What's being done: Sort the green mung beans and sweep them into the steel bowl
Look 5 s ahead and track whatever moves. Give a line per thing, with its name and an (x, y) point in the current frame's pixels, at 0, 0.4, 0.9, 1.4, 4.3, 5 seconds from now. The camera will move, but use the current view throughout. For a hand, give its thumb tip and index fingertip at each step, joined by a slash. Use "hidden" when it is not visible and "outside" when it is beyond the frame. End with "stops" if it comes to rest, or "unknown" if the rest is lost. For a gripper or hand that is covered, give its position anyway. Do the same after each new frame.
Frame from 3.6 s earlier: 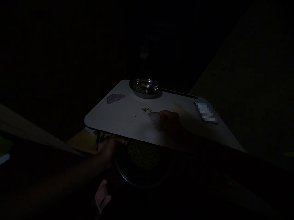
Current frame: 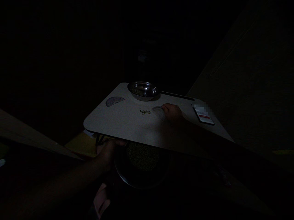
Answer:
clear plastic protractor: (158, 112) (149, 113) (145, 116) (155, 121) (147, 122) (151, 118)
small pile of green mung beans: (145, 112) (143, 114) (135, 121) (135, 121) (136, 119) (136, 118)
right hand: (163, 107)/(161, 109) (152, 107)/(150, 108) (150, 109)/(146, 110) (161, 115)/(157, 117) (152, 115)/(149, 117) (157, 113)/(154, 116)

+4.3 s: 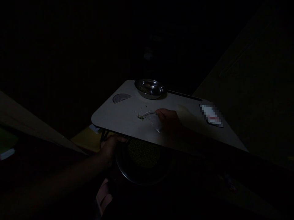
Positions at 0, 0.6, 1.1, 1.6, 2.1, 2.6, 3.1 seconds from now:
clear plastic protractor: (153, 120) (157, 116) (156, 118) (158, 119) (154, 121) stops
right hand: (158, 113)/(154, 115) (163, 111)/(160, 114) (163, 112)/(160, 115) (165, 114)/(162, 116) (159, 115)/(156, 117) stops

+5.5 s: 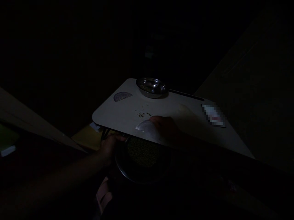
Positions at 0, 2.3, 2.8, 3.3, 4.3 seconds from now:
clear plastic protractor: (147, 128) (140, 129) (148, 115) (158, 111) (156, 108)
small pile of green mung beans: (144, 114) (144, 114) (147, 114) (156, 112) (155, 111)
right hand: (152, 122)/(149, 123) (144, 122)/(140, 123) (154, 109)/(151, 111) (164, 107)/(162, 109) (162, 103)/(160, 105)

